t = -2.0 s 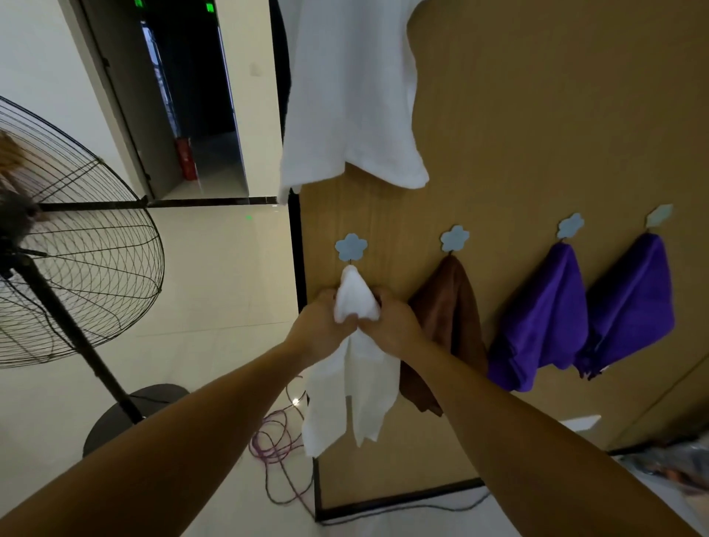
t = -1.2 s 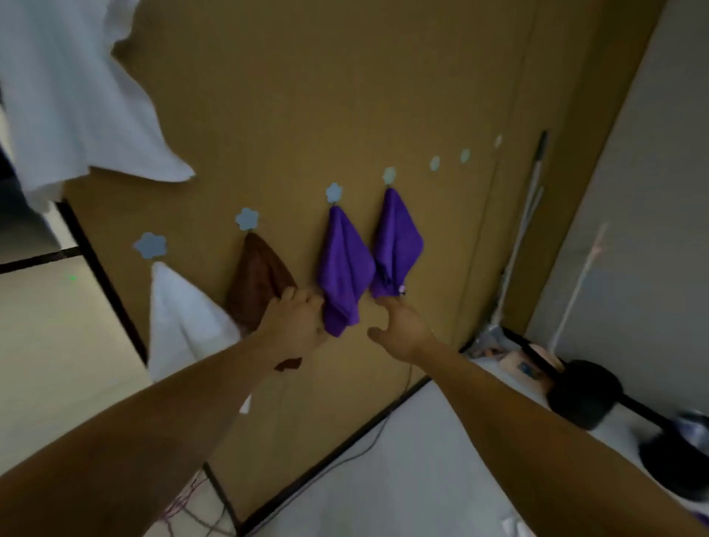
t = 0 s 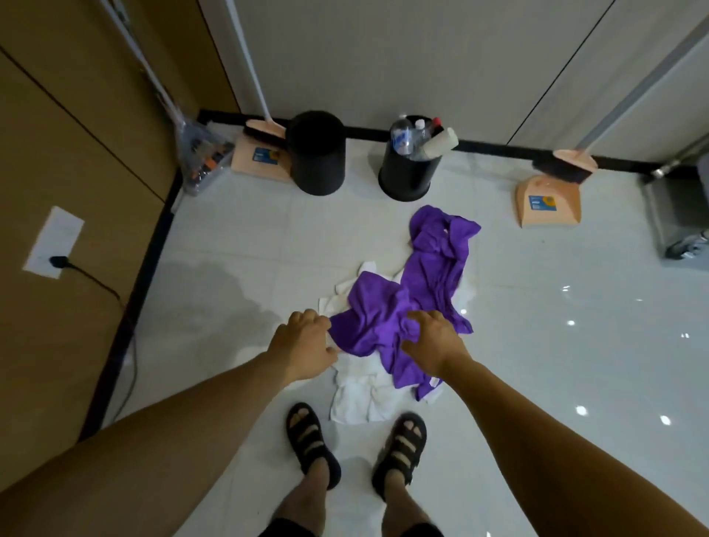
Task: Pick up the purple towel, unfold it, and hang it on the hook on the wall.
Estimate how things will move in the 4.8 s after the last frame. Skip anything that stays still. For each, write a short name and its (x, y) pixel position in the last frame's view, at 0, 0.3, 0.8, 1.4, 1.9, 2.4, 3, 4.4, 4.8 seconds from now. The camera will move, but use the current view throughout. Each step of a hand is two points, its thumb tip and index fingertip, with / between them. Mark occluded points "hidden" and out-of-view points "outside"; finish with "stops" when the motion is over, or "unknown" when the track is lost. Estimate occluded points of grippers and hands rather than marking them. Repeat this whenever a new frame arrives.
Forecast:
purple towel: (379, 321) (379, 321) (384, 317) (388, 217) outside outside (189, 28) outside outside
left hand: (335, 348)/(328, 324) (347, 346)/(341, 332) (346, 360)/(339, 346) (367, 251)/(376, 275) outside/(328, 16) unknown
right hand: (403, 343)/(409, 316) (382, 347)/(389, 332) (388, 336)/(389, 341) (427, 116)/(403, 118) unknown

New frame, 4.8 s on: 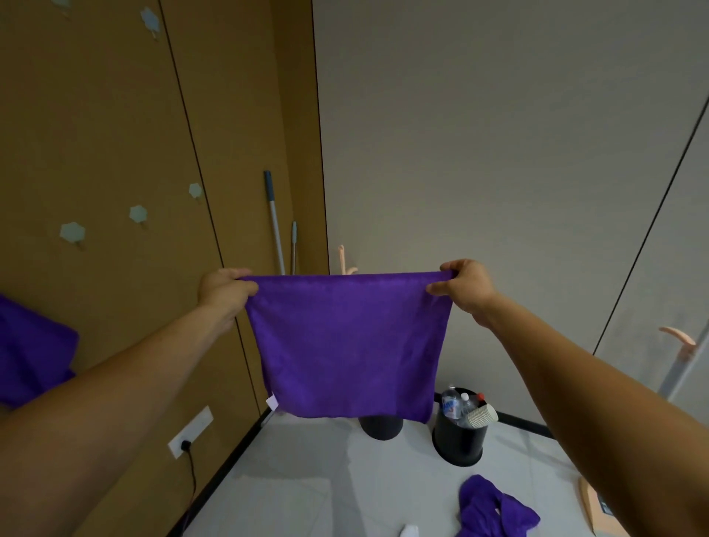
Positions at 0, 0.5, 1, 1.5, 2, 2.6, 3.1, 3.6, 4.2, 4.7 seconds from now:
purple towel: (350, 344) (336, 366) (270, 382) (155, 365) (130, 347) (118, 308) (122, 314) (125, 322) (126, 334) (121, 325)
left hand: (252, 291)/(252, 274) (234, 317)/(232, 322) (162, 298)/(172, 297) (88, 320)/(90, 315) (59, 285)/(59, 292) (60, 237)/(52, 245) (78, 262)/(80, 274) (87, 266)/(80, 258) (86, 284)/(92, 281) (93, 281)/(78, 280)
right hand: (426, 291)/(441, 272) (417, 293)/(427, 291) (303, 274)/(294, 277) (154, 291)/(162, 290) (118, 267)/(117, 267) (88, 235)/(91, 231) (95, 253)/(107, 251) (102, 259)/(90, 253) (116, 271)/(109, 275) (118, 277)/(117, 273)

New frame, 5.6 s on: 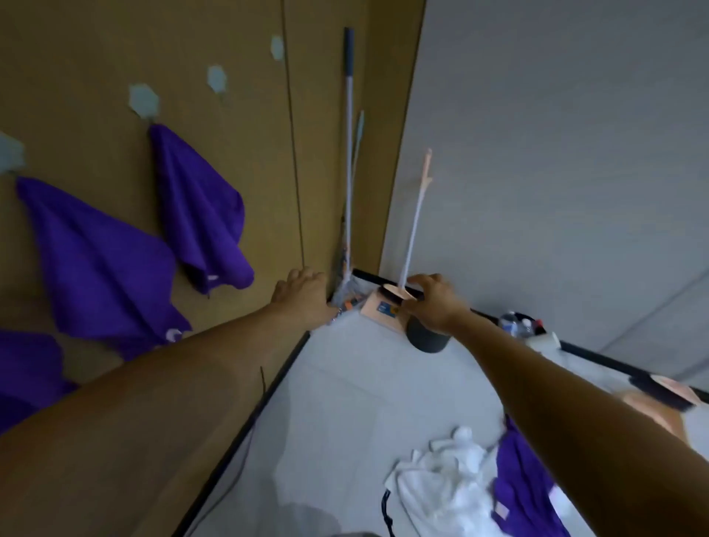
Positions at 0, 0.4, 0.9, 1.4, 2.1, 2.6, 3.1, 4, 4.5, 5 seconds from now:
purple towel: (526, 487) (526, 487) (526, 487) (526, 487) (546, 476) (602, 445) (602, 392) (581, 344) (530, 341) (500, 372)
left hand: (333, 305)/(322, 287) (485, 379)/(475, 347) (580, 466)/(561, 437) (508, 479)/(496, 465) (491, 491)/(481, 471) (629, 447)/(626, 410) (676, 415)/(663, 400) (612, 288)/(595, 278) (535, 279)/(522, 277) (456, 334)/(459, 324)
right hand: (402, 301)/(408, 283) (565, 405)/(566, 385) (640, 498)/(637, 480) (536, 511)/(537, 505) (540, 496)/(545, 507) (658, 387)/(660, 390) outside outside outside (672, 263)/(667, 269)

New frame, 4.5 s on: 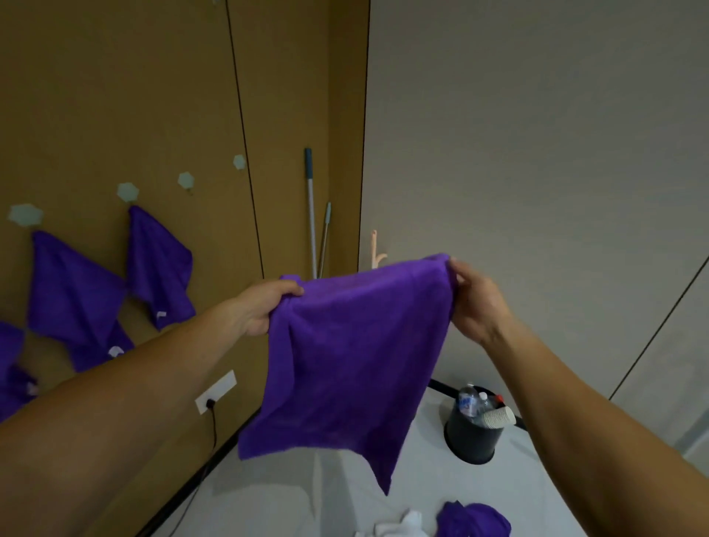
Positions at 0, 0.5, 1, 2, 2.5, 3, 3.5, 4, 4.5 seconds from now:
purple towel: (354, 360) (331, 387) (334, 350) (322, 387) (319, 378) (335, 378) (330, 375) (344, 370) (358, 373)
left hand: (308, 296)/(309, 298) (259, 333)/(268, 329) (253, 278)/(256, 289) (232, 308)/(228, 304) (249, 303)/(252, 303) (263, 292)/(263, 293) (256, 317)/(257, 310) (266, 325)/(267, 317) (302, 306)/(291, 324)
right hand: (442, 264)/(424, 268) (413, 292)/(408, 296) (414, 284)/(410, 285) (412, 312)/(405, 315) (427, 310)/(428, 326) (420, 317)/(428, 331) (416, 340)/(421, 327) (423, 319)/(422, 314) (440, 304)/(447, 312)

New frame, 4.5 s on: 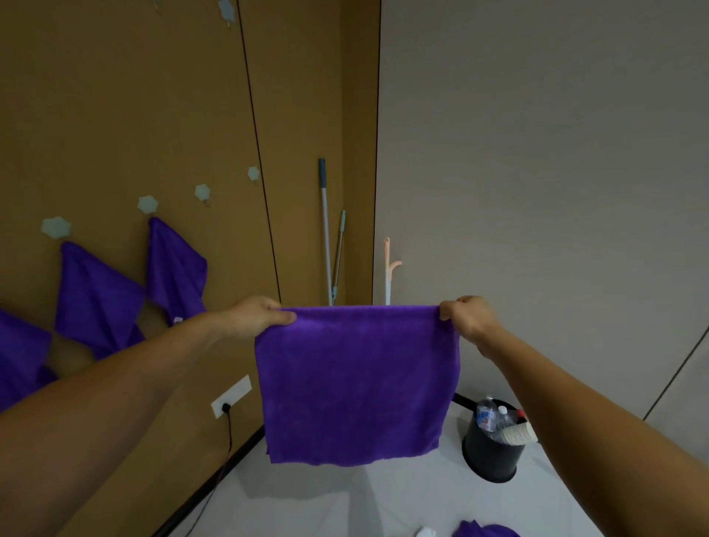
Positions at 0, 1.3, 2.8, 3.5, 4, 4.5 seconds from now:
purple towel: (357, 382) (264, 312) (225, 270) (225, 267) (236, 270) (226, 268)
left hand: (299, 314)/(288, 331) (227, 248)/(223, 258) (202, 211)/(202, 222) (207, 220)/(201, 213) (222, 247)/(224, 237) (221, 231)/(207, 229)
right hand: (441, 314)/(447, 322) (253, 249)/(259, 251) (213, 208)/(223, 215) (217, 213)/(213, 211) (232, 230)/(224, 223) (225, 230)/(220, 221)

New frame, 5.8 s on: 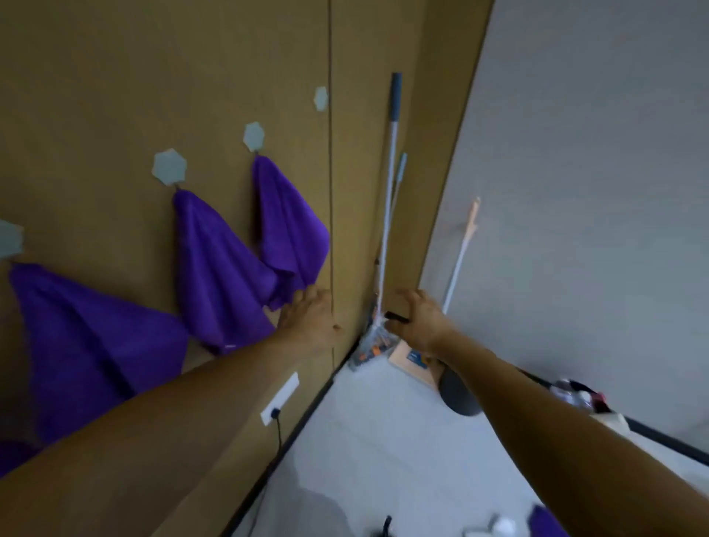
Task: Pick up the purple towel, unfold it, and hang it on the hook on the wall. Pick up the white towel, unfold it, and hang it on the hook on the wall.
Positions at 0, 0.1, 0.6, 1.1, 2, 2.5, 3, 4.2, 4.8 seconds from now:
left hand: (339, 326)/(327, 299) (354, 358)/(342, 333) outside/(458, 510) outside outside outside outside unknown
right hand: (386, 322)/(398, 293) (409, 352)/(421, 322) outside outside outside outside outside outside outside

